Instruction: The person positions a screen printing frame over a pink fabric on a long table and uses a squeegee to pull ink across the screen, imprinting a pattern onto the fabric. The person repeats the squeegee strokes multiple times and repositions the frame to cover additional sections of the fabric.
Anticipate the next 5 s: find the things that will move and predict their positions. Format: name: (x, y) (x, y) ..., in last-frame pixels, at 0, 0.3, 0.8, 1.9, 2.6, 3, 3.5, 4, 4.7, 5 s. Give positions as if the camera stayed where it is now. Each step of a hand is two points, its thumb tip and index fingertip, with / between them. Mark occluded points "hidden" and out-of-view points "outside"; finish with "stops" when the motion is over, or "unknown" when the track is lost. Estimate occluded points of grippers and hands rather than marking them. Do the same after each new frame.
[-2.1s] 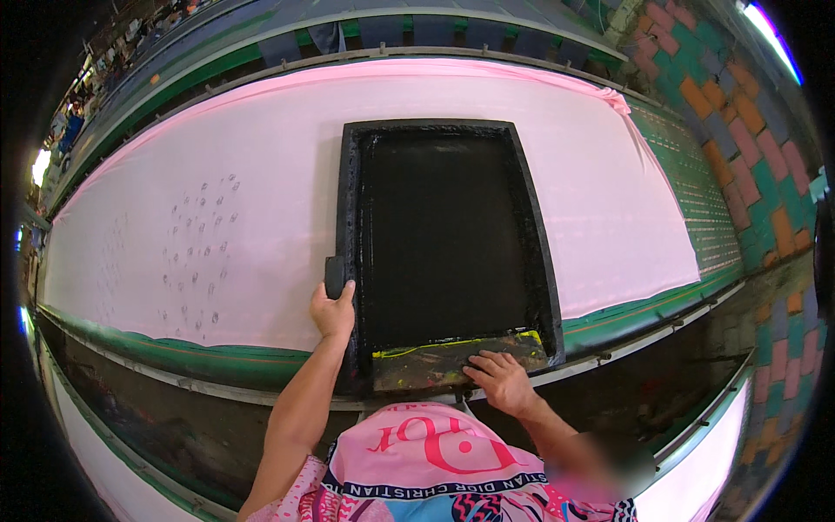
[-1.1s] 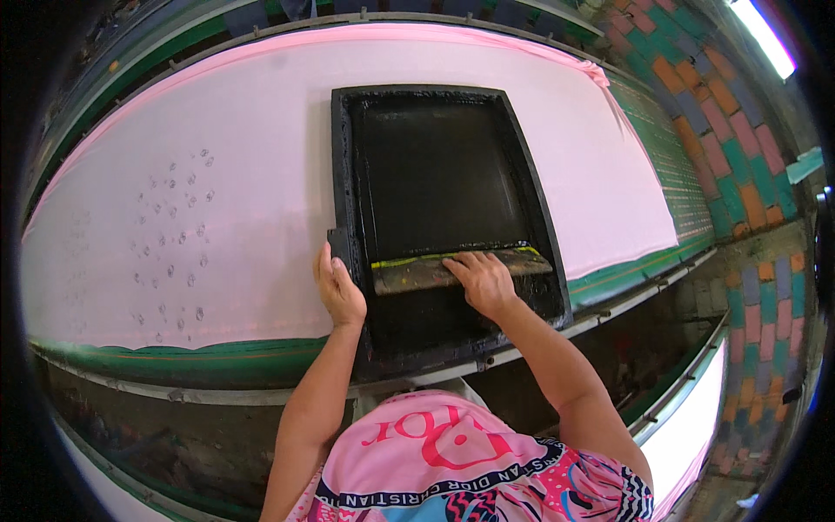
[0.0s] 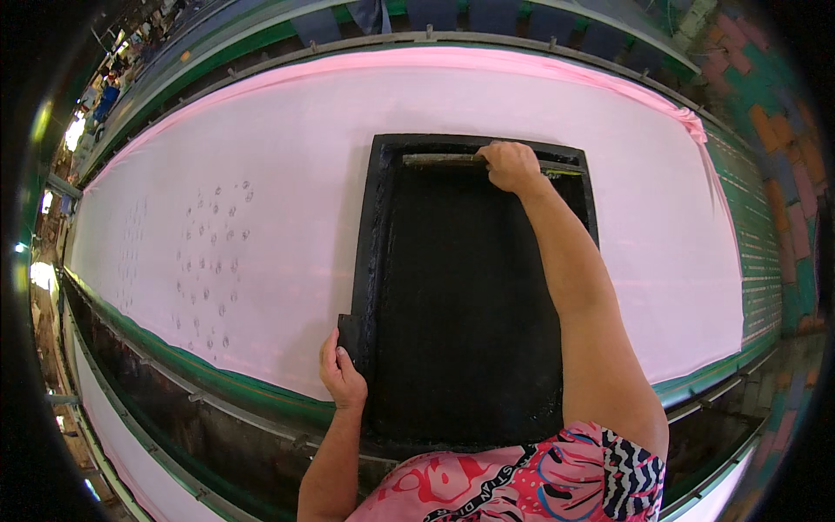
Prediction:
black screen printing frame: (472, 284) (475, 290) (485, 292) (475, 287) (479, 289) (446, 265) (483, 285) stops
wooden squeegee with yellow blade: (496, 163) (497, 209) (490, 381) (495, 440) stops
left hand: (339, 349)/(335, 330) (341, 340)/(337, 322) (349, 321)/(343, 301) (338, 307)/(320, 306) (334, 312)/(320, 309) (310, 292)/(292, 279) (603, 339)/(608, 327) (664, 331)/(666, 302) (680, 313)/(678, 287) (699, 252)/(695, 230)
right hand: (494, 167)/(481, 157) (497, 212)/(485, 203) (490, 379)/(477, 368) (565, 386)/(582, 353) (576, 367)/(590, 344) (657, 354)/(664, 349) (727, 347)/(730, 345) (737, 333)/(739, 335) (716, 205)/(716, 202) (710, 189)/(710, 190)

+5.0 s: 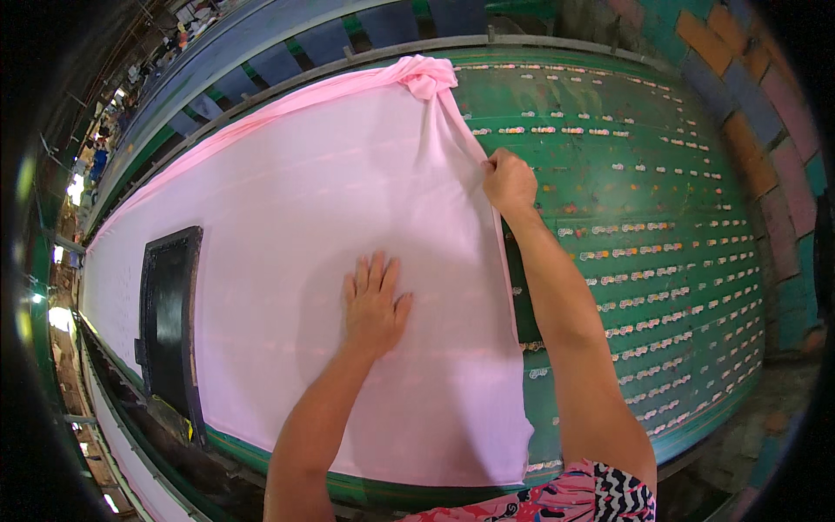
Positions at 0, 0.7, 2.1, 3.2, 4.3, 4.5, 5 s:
black screen printing frame: (168, 329) (168, 329) (168, 329) (168, 329) (184, 339) stops
left hand: (406, 297)/(392, 260) (528, 267)/(520, 211) (480, 491)/(488, 449) (223, 454)/(220, 450) (160, 346)/(161, 345) (161, 343)/(164, 342) (151, 344)/(153, 338)
right hand: (483, 166)/(491, 166) (552, 143)/(552, 142) (524, 435)/(539, 400) (307, 471)/(298, 463) (221, 430)/(236, 425) (216, 430)/(229, 421) (235, 440)/(247, 430)

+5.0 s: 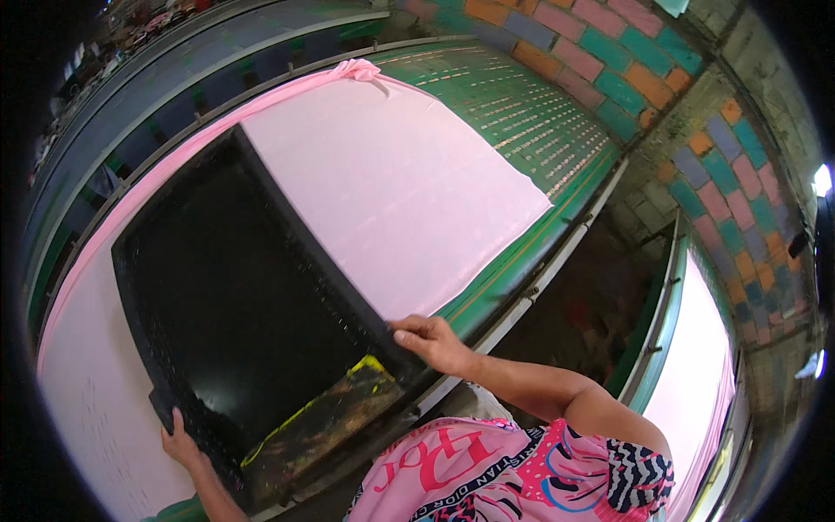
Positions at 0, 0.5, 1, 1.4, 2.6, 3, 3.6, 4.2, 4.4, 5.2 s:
black screen printing frame: (245, 313) (389, 207) (430, 197) (418, 210) (432, 215) (428, 210) (418, 195) (425, 207) (428, 212) (423, 214)
wooden squeegee with yellow blade: (322, 428) (322, 428) (322, 428) (322, 428) (476, 253) (406, 180) (367, 130) (404, 166) (453, 212) (510, 273)
left hand: (171, 410)/(168, 407) (307, 311)/(298, 319) (363, 290)/(355, 299) (363, 291)/(352, 302) (364, 289)/(349, 284) (365, 300)/(350, 297) (375, 311)/(354, 311) (362, 303)/(346, 304) (361, 291)/(345, 291) (356, 281)/(336, 289)
right hand: (394, 335)/(390, 328) (507, 235)/(507, 236) (540, 225)/(535, 227) (535, 270)/(525, 249) (490, 257)/(469, 248) (418, 181)/(400, 179) (380, 130)/(362, 127) (413, 164)/(399, 164) (464, 210)/(446, 211) (524, 287)/(513, 271)

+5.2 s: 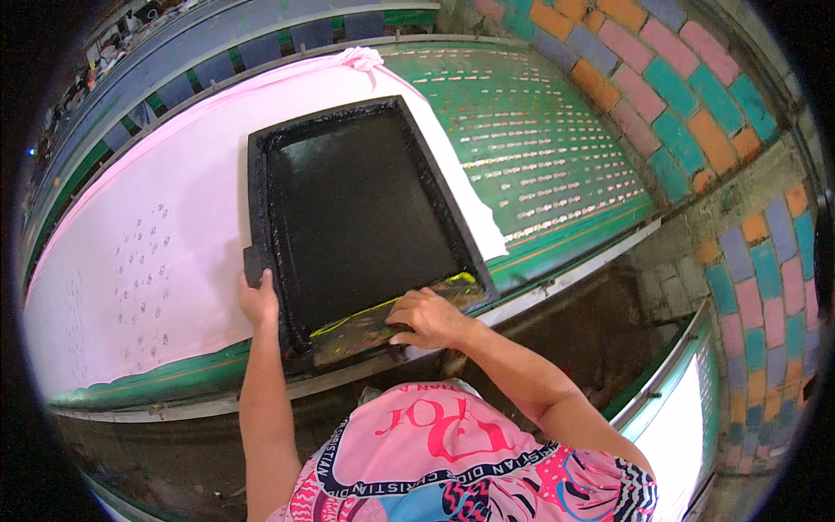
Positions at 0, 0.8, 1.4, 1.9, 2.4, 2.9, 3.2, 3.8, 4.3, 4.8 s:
black screen printing frame: (361, 224) (340, 236) (344, 236) (339, 232) (398, 193) (631, 221) (692, 306) (682, 393) (680, 375) (689, 377)
left hand: (265, 270)/(251, 271) (240, 272)/(236, 281) (255, 283)/(244, 285) (249, 282)/(244, 281) (364, 203)/(352, 202) (563, 144)/(550, 135) (679, 218)/(675, 212) (729, 318)/(727, 314) (719, 301)/(718, 298) (720, 302)/(719, 298)
right hand: (395, 339)/(393, 317) (714, 228)/(686, 255) (490, 272)/(485, 275) (483, 266)/(474, 276) (546, 234)/(525, 250) (680, 312)/(661, 310) (689, 385)/(679, 380) (677, 420)/(668, 423) (678, 414)/(667, 418) (693, 392)/(694, 404)

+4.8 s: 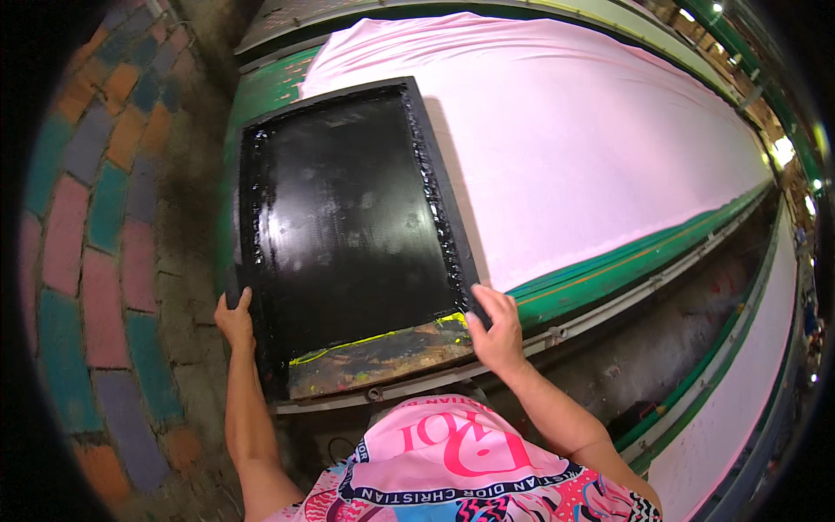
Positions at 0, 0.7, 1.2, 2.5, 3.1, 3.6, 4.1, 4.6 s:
black screen printing frame: (352, 232) (367, 231) (376, 233) (366, 245) (366, 245) (373, 230) (364, 224) (346, 236)
wooden squeegee with yellow blade: (381, 355) (364, 353) (361, 366) (335, 118) (348, 193) (376, 341) (371, 364) (380, 364)
left hand: (247, 290)/(239, 289) (242, 281)/(247, 281) (254, 290)/(240, 278) (235, 317)/(224, 305) (237, 300)/(228, 293) (242, 283)/(232, 275) (252, 278)/(237, 279) (239, 289)/(228, 291)
right hand: (467, 319)/(473, 294) (386, 354)/(370, 339) (389, 364)/(371, 350) (345, 118)/(330, 117) (357, 196)/(342, 193) (380, 346)/(365, 334) (386, 378)/(382, 352) (465, 276)/(470, 242)

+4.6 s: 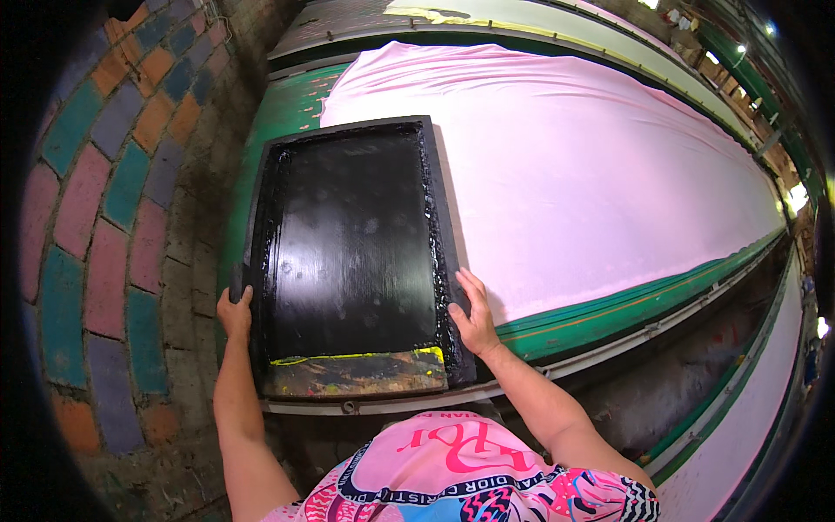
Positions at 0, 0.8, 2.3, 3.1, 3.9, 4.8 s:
black screen printing frame: (352, 254) (370, 252) (383, 234) (398, 241) (395, 257) (382, 262)
wooden squeegee with yellow blade: (356, 373) (356, 373) (356, 373) (363, 357) (340, 285) (352, 136)
left hand: (247, 287)/(237, 287) (251, 289)/(243, 290) (268, 290)/(263, 288) (260, 286)/(262, 280) (261, 304)/(258, 295) (249, 324)/(245, 311)
right hand: (450, 306)/(459, 275) (478, 293)/(467, 269) (485, 269)/(476, 255) (372, 363)/(357, 353) (343, 289)/(329, 279) (358, 133)/(342, 133)

